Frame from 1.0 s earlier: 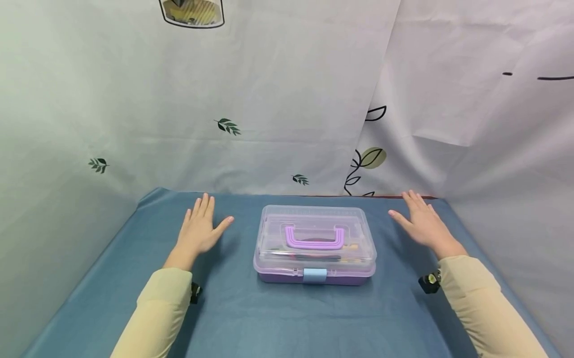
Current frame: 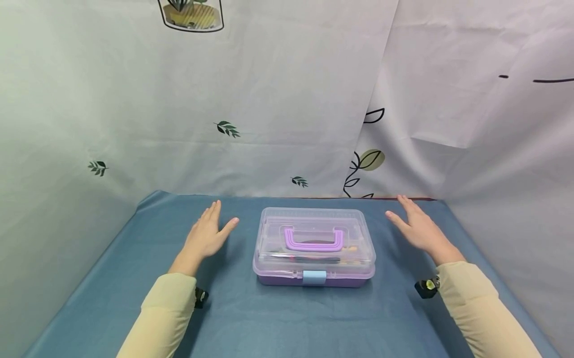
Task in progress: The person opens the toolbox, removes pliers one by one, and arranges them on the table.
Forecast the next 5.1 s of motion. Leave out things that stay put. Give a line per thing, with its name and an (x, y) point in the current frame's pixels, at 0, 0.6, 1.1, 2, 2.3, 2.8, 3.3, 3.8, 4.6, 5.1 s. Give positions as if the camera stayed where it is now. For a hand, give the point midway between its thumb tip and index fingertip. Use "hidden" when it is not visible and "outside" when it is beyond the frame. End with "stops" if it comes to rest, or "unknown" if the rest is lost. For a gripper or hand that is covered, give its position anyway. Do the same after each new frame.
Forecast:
left hand: (220, 211) (225, 211) (229, 212) (242, 214) (248, 216) (251, 219) (255, 220) (260, 224) stops
right hand: (393, 205) (390, 207) (385, 209) (380, 211) (379, 212) (375, 213) (373, 214) (369, 216) (356, 217) (340, 234)

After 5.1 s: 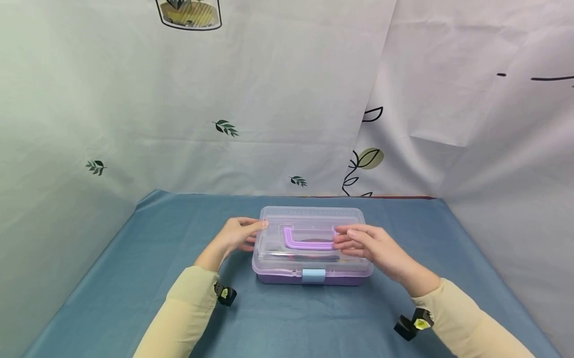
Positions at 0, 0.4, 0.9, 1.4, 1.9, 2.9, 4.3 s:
purple toolbox with clear lid: (313, 247) (313, 247) (313, 247) (313, 247) (312, 243) (309, 236) (309, 236)
right hand: (339, 233) (326, 258) (319, 280) (319, 283) (315, 278) (311, 270) (312, 270)

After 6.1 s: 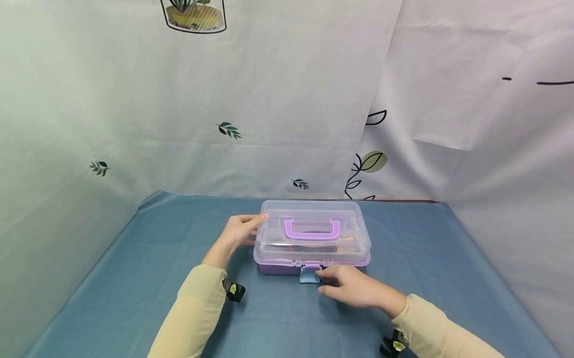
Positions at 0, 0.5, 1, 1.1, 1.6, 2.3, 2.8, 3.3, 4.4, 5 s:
left hand: (260, 217) (254, 218) (260, 230) (261, 232) (263, 238) (260, 246) (261, 246) (262, 246) (261, 242) (261, 234)
right hand: (313, 285) (329, 251) (345, 232) (348, 231) (355, 236) (349, 247) (348, 247) (348, 248) (353, 246) (356, 241)

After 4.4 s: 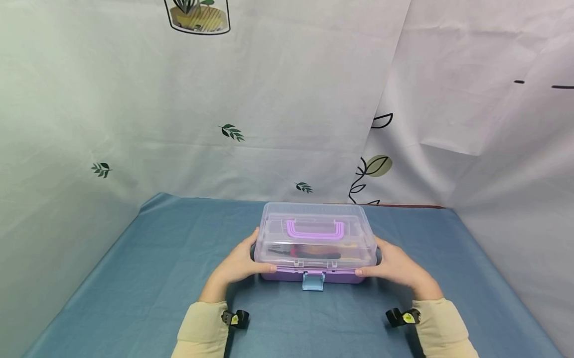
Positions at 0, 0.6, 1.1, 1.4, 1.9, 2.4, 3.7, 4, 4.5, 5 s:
left hand: (263, 247) (263, 239) (261, 233) (258, 229) (257, 225) (258, 217) (259, 195) stops
right hand: (357, 252) (360, 247) (368, 239) (370, 232) (370, 227) (371, 219) (369, 198) (369, 197) (370, 195) (373, 193)

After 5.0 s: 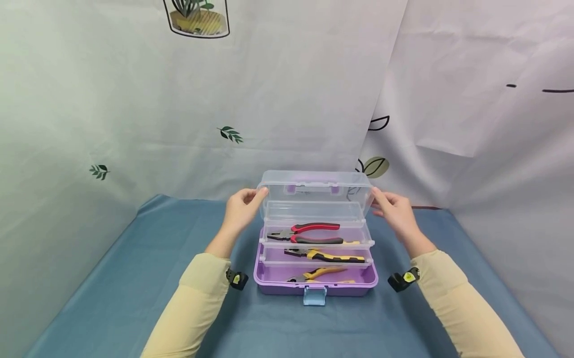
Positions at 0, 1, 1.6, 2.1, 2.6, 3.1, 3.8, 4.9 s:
left hand: (258, 192) (256, 199) (254, 201) (254, 204) stops

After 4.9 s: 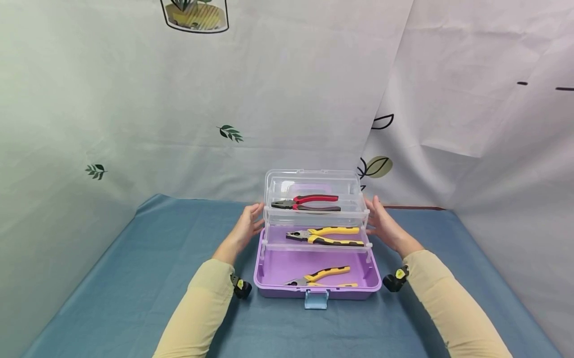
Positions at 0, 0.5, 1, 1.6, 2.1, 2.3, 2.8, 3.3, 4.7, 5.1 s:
left hand: (253, 207) (255, 207) (255, 210) (255, 211) (256, 215) (256, 215) (259, 220) (254, 231) (258, 252) (259, 252)

